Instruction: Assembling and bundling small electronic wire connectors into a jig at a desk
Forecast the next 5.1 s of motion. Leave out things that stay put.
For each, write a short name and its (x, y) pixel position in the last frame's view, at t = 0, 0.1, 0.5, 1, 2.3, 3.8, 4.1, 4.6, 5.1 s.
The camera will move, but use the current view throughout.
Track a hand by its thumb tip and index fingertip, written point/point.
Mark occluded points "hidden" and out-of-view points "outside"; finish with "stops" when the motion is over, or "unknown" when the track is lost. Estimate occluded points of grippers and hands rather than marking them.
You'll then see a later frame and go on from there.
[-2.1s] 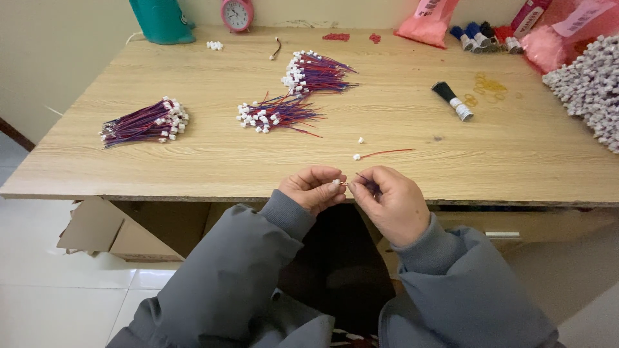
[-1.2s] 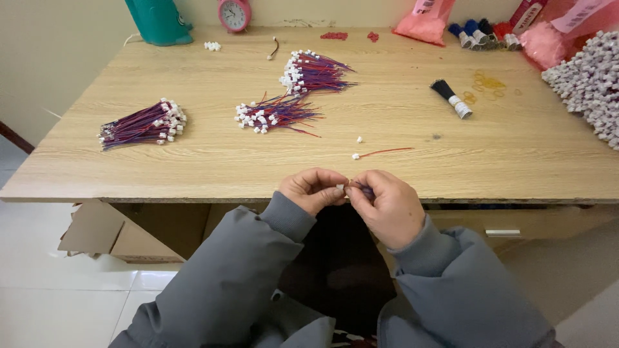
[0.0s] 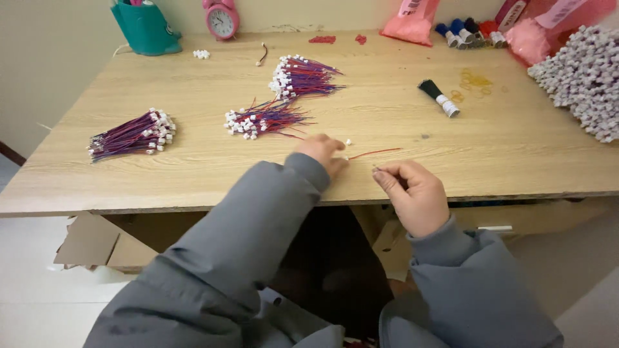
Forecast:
red wire with white connector: (366, 154) (365, 153) (362, 162) (325, 186) (329, 188) (243, 95) (218, 66) hidden hidden
left hand: (345, 161)/(342, 146) (352, 168)/(347, 154) (346, 166)/(347, 156) (332, 188)/(331, 178) (331, 190)/(331, 182) (247, 120)/(244, 111) (251, 117)/(250, 108) (264, 145)/(241, 102) (267, 154)/(236, 106)
right hand: (376, 171)/(377, 172) (375, 173)/(374, 168) (378, 171)/(375, 170) (346, 184)/(346, 185) (342, 189)/(345, 190) (346, 141)/(336, 129) (346, 148)/(344, 145) (219, 69)/(220, 70) (223, 95)/(233, 104)

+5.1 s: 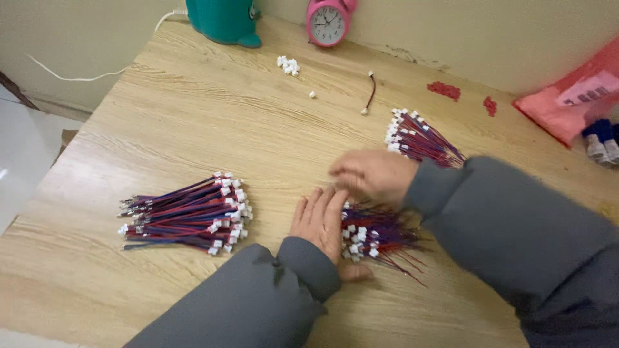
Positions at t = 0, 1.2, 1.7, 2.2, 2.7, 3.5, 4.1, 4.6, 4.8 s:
black wire bundle: (578, 242) (578, 242) (578, 242) (578, 242) (578, 242) (562, 241) (518, 170) (513, 175) (513, 174)
white paper wrapper: (597, 272) (597, 272) (597, 272) (597, 272) (597, 272) (596, 261) (580, 167) stops
small bunch of red and purple connector wires: (377, 235) (444, 253) (458, 229) (474, 298) stops
large bunch of red and purple connector wires: (422, 141) (422, 141) (422, 141) (429, 163) (442, 219) (548, 264) stops
left hand: (368, 276)/(343, 193) (414, 294)/(392, 218) (433, 201)/(400, 156) (397, 162)/(371, 130) (394, 162)/(379, 130) (452, 193)/(455, 151) (539, 196)/(534, 167) (541, 196)/(532, 168) (540, 195)/(537, 166)
right hand: (335, 179)/(331, 174) (394, 248)/(396, 219) (405, 243)/(427, 197) (421, 133)/(424, 113) (400, 204)/(404, 168) (585, 266)/(591, 258) (593, 177)/outside (574, 173)/(579, 176) (560, 175)/(563, 178)

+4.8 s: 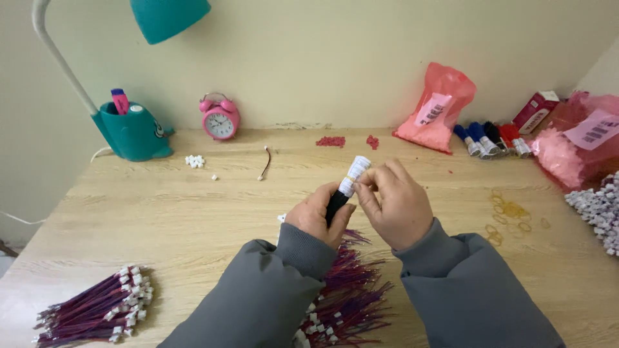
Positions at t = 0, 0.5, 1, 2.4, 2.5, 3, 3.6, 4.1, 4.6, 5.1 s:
black wire bundle: (343, 193) (341, 190) (343, 193) (336, 195) (336, 196) (336, 195) (331, 199) (319, 186) (332, 198) (325, 191)
white paper wrapper: (354, 176) (351, 173) (355, 177) (346, 179) (345, 181) (347, 180) (347, 195) (330, 174) (352, 195) (339, 183)
yellow rubber band: (353, 179) (349, 178) (353, 179) (346, 185) (345, 186) (347, 184) (352, 191) (344, 181) (360, 182) (340, 186)
left hand: (352, 204)/(345, 183) (348, 200)/(340, 180) (352, 202)/(343, 181) (343, 201)/(339, 187) (341, 203)/(338, 190) (340, 201)/(337, 187) (332, 206)/(339, 192) (321, 191)/(325, 181) (338, 204)/(342, 188) (332, 196)/(332, 182)
right hand: (359, 185)/(363, 187) (355, 181)/(359, 180) (359, 182)/(363, 185) (355, 187)/(358, 190) (353, 189)/(355, 193) (359, 194)/(366, 180) (356, 185)/(355, 185) (351, 185)/(352, 184) (368, 172)/(366, 175) (341, 184)/(339, 185)

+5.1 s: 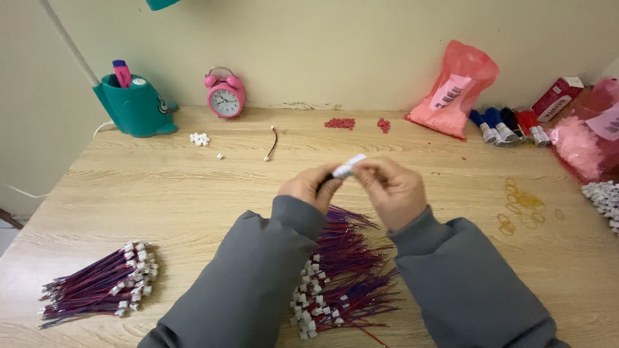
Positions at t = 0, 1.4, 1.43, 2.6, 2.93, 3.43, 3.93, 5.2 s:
black wire bundle: (335, 175) (362, 191) (366, 193) (427, 271) (432, 341) (423, 305) (411, 277) (430, 284)
white paper wrapper: (350, 166) (377, 180) (383, 181) outside hidden hidden hidden hidden
left hand: (343, 180)/(342, 165) (368, 201)/(367, 178) (372, 204)/(372, 179) (419, 290)/(429, 218) (422, 345)/(452, 294) outside/(413, 251) (460, 304)/(454, 244) (394, 263)/(400, 266)
right hand: (354, 168)/(351, 168) (478, 201)/(488, 189) (462, 203)/(469, 188) outside outside/(408, 309) (410, 336)/(410, 330) (401, 286)/(405, 276) (421, 299)/(424, 285)

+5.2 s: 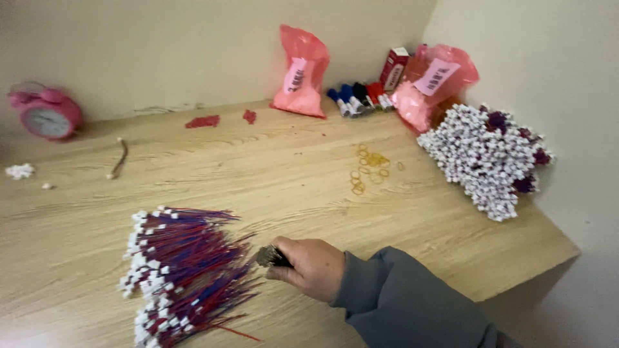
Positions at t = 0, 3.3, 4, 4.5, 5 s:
black wire bundle: (277, 258) (351, 113) (369, 110) (356, 108) (363, 104)
right hand: (267, 275)/(273, 261) (344, 121)/(354, 117) (364, 118)/(375, 113) (360, 111)/(357, 101) (365, 111)/(365, 108)

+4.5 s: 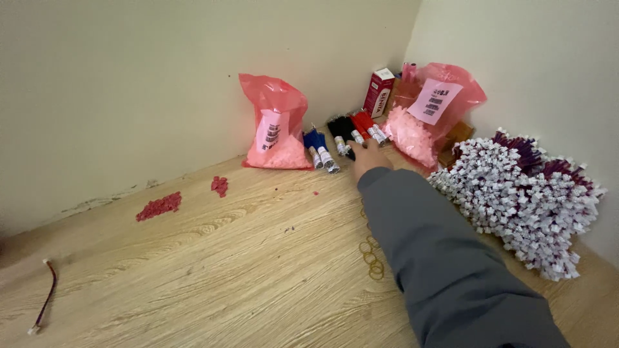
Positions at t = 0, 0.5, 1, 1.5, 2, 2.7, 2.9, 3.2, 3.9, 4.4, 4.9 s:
black wire bundle: (350, 154) (356, 147) (366, 308) outside outside outside outside outside outside outside outside
right hand: (356, 158)/(348, 143) (361, 156)/(359, 150) (361, 305)/(340, 272) (287, 341)/(286, 336) outside outside outside outside outside outside outside

